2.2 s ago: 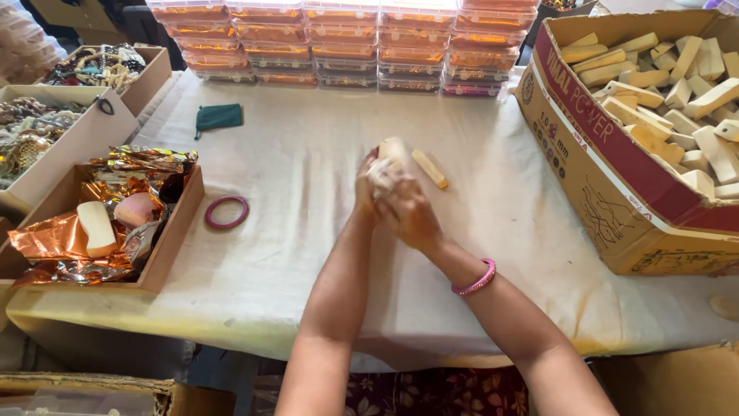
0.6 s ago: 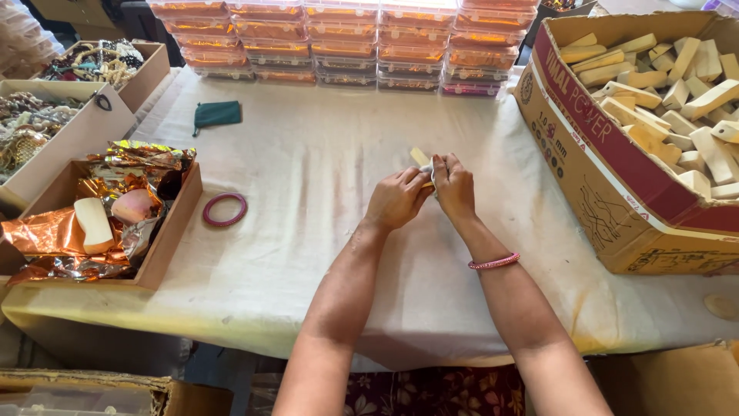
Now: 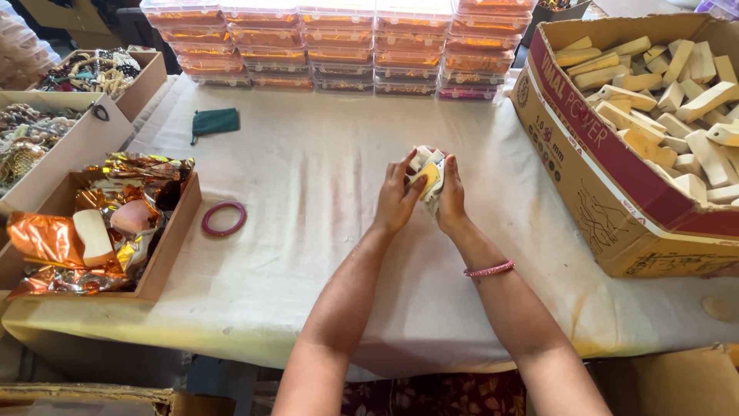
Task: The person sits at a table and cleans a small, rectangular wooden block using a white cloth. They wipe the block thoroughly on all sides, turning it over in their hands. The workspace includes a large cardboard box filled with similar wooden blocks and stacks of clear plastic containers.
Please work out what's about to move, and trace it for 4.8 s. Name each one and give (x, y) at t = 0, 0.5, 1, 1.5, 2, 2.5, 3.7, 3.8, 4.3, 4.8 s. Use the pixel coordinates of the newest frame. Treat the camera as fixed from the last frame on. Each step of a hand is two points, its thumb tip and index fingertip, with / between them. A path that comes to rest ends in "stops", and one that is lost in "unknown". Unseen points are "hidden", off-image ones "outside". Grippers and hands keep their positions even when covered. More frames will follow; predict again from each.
white cloth: (428, 168) (415, 183) (427, 172) (421, 174) (410, 173) (417, 153) (398, 164) (416, 154) (420, 175) (389, 176)
small rectangular wooden block: (428, 179) (398, 165) (393, 169) (391, 153) (392, 158) hidden hidden (409, 194) (401, 172) (392, 150)
small rectangular wooden block: (420, 165) (420, 165) (420, 165) (408, 149) (400, 145) hidden hidden hidden hidden (401, 149)
left hand: (425, 178)/(416, 151) (388, 158)/(398, 158) (387, 156)/(383, 148) (404, 165)/(382, 141) (382, 150)/(389, 140) (408, 165)/(414, 145) (398, 156)/(413, 145) (404, 161)/(422, 159) (419, 192)/(419, 142) (383, 151)/(389, 146)
right hand: (453, 157)/(431, 151) (407, 186)/(405, 171) (421, 177)/(430, 156) (413, 176)/(418, 165) (408, 182)/(409, 168) (413, 168)/(428, 134) (392, 191)/(392, 157) (406, 173)/(408, 147) (418, 170)/(419, 162) (387, 186)/(391, 159)

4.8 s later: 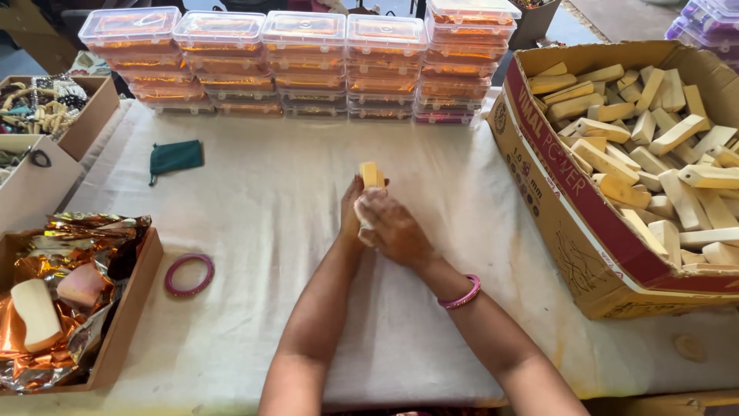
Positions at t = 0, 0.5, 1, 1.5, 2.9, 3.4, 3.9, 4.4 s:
white cloth: (366, 214) (429, 189) (410, 199) (427, 201) (384, 190) (384, 191) (403, 205) (385, 190)
small rectangular wooden block: (369, 177) (406, 191) hidden hidden hidden (383, 178) (375, 185) hidden
small rectangular wooden block: (379, 178) (412, 187) hidden hidden hidden (440, 224) hidden hidden
left hand: (360, 179)/(366, 172) (409, 200)/(402, 174) (401, 207)/(407, 185) (419, 213)/(426, 189) (367, 182)/(392, 177) (373, 187)/(389, 179) (376, 195)/(367, 165) (381, 202)/(374, 162)
right hand: (365, 225)/(368, 196) (435, 182)/(441, 168) (416, 188)/(415, 174) (436, 175)/(414, 177) (381, 213)/(377, 195) (383, 217)/(384, 194) (395, 208)/(396, 187) (385, 208)/(384, 186)

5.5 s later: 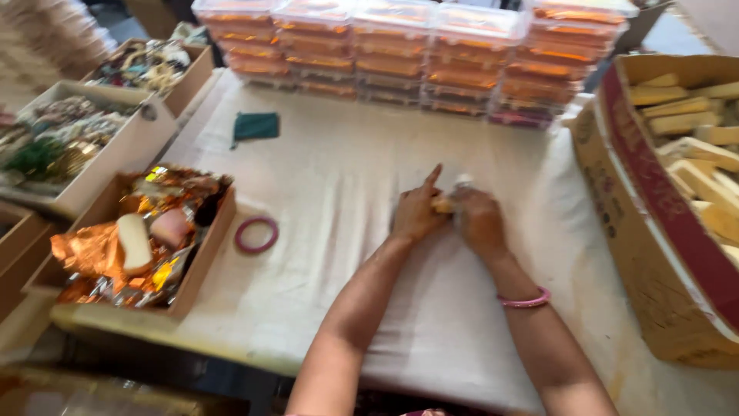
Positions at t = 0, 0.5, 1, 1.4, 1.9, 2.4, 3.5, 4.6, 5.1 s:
white cloth: (462, 185) (477, 184) (476, 183) (477, 181) (482, 179) (482, 182) (496, 170) (431, 200) (443, 199)
small rectangular wooden block: (442, 205) (451, 201) (450, 201) (453, 200) (451, 201) (453, 202) (449, 200) (428, 176) (438, 179)
left hand: (446, 216)/(435, 164) (449, 217)/(440, 158) (447, 217)/(436, 159) (449, 219)/(436, 160) (452, 220)/(430, 159) (454, 220)/(437, 162) (447, 193)/(442, 193) (395, 168)/(429, 162) (440, 184)/(443, 169)
right hand: (463, 208)/(454, 197) (474, 203)/(464, 190) (473, 204)/(464, 188) (474, 204)/(465, 187) (468, 201)/(467, 182) (463, 202)/(470, 184) (490, 191)/(490, 175) (429, 230)/(424, 199) (449, 213)/(438, 193)

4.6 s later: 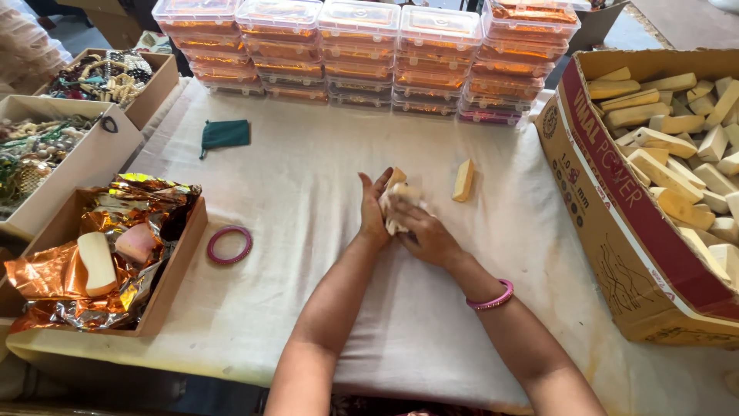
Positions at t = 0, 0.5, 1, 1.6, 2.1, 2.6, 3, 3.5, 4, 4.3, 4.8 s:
white cloth: (400, 206) (411, 204) (454, 184) (425, 202) (403, 188) (438, 194) (431, 179) (403, 204) (407, 209) (435, 193) (427, 196)
small rectangular wooden block: (396, 181) (402, 186) (404, 187) (405, 190) (391, 189) (379, 189) (406, 217) (403, 199) (401, 182) (412, 221) (406, 222)
left hand: (362, 176)/(396, 168) (408, 189)/(410, 174) (417, 205)/(421, 178) (404, 182)/(394, 164) (378, 178)/(408, 174) (364, 178)/(370, 165) (386, 182)/(418, 181) (392, 181)/(413, 178) (392, 183)/(400, 167) (419, 196)/(427, 193) (399, 182)/(424, 187)
right hand: (400, 236)/(393, 205) (418, 217)/(405, 199) (451, 182)/(461, 174) (424, 202)/(429, 190) (405, 213)/(398, 188) (422, 210)/(424, 199) (415, 206)/(417, 182) (392, 226)/(388, 204) (403, 216)/(403, 191) (436, 190)/(443, 173) (421, 202)/(426, 181)

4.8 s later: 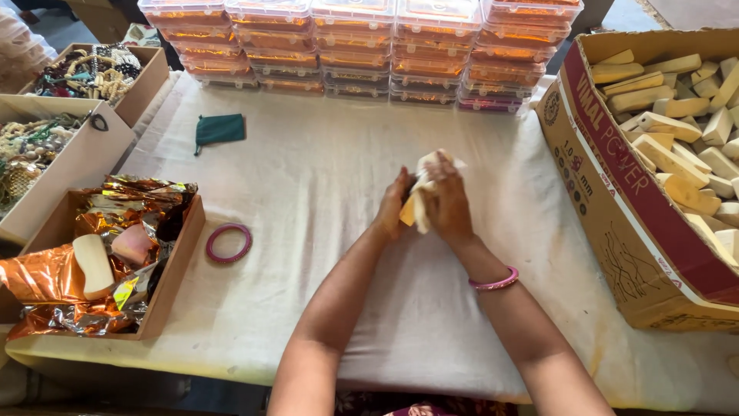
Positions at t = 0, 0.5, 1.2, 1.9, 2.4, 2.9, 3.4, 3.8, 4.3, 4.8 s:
white cloth: (430, 183) (437, 198) (468, 181) (459, 161) (435, 174) (411, 189) (413, 181) (398, 188) (408, 194) (405, 175)
small rectangular wooden block: (409, 209) (394, 200) (371, 187) (371, 187) (371, 187) (371, 187) (371, 187) (371, 187) (374, 175) (391, 167)
small rectangular wooden block: (434, 168) (434, 168) (429, 201) (423, 205) (416, 195) (401, 202) (398, 202) (404, 172) hidden hidden
left hand: (401, 169)/(426, 173) (398, 183)/(399, 157) (424, 217)/(432, 197) (424, 182)/(434, 164) (405, 169)/(428, 169) (393, 166)/(415, 166) (379, 163)/(414, 166) (366, 164)/(403, 161) (375, 183)/(365, 159) (376, 170)/(401, 165)
right hand: (424, 188)/(429, 166) (435, 198)/(436, 190) (469, 178)/(471, 174) (434, 182)/(455, 150) (431, 183)/(436, 156) (407, 207)/(403, 194) (407, 197)/(403, 184) (393, 211)/(386, 199) (394, 213)/(395, 195) (395, 211)/(391, 191)

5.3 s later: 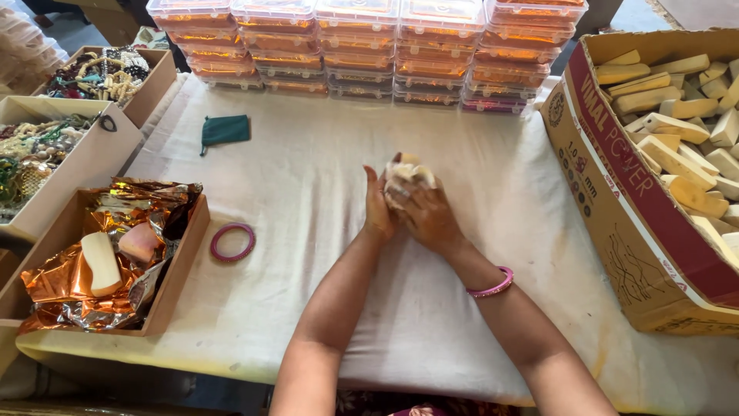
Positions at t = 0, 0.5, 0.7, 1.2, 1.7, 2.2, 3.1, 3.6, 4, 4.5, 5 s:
white cloth: (405, 181) (453, 177) (440, 194) (478, 172) (434, 182) (435, 179) (432, 215) (443, 186) (427, 197) (424, 174) (438, 173)
small rectangular wooden block: (404, 171) (411, 174) (401, 179) (376, 191) (376, 191) (376, 191) (376, 191) (433, 169) (417, 166) hidden hidden
small rectangular wooden block: hidden (429, 195) (429, 195) (437, 188) (418, 200) (419, 202) (426, 181) (420, 186) (407, 188) (412, 200) (424, 207)
left hand: (362, 168)/(401, 152) (408, 171)/(415, 162) (392, 188)/(395, 169) (438, 200)/(439, 187) (410, 177)/(416, 175) (416, 180)/(425, 180) (414, 173)/(415, 162) (421, 180)/(406, 159) (409, 172)/(418, 167) (406, 172)/(427, 168) (421, 182)/(432, 172)
right hand: (398, 212)/(389, 192) (460, 181)/(453, 163) (438, 196)/(436, 186) (492, 168)/(492, 161) (440, 189)/(435, 174) (436, 186)/(435, 172) (429, 184)/(419, 178) (434, 184)/(451, 169) (427, 203)/(423, 177) (420, 192)/(428, 160) (438, 183)/(445, 158)

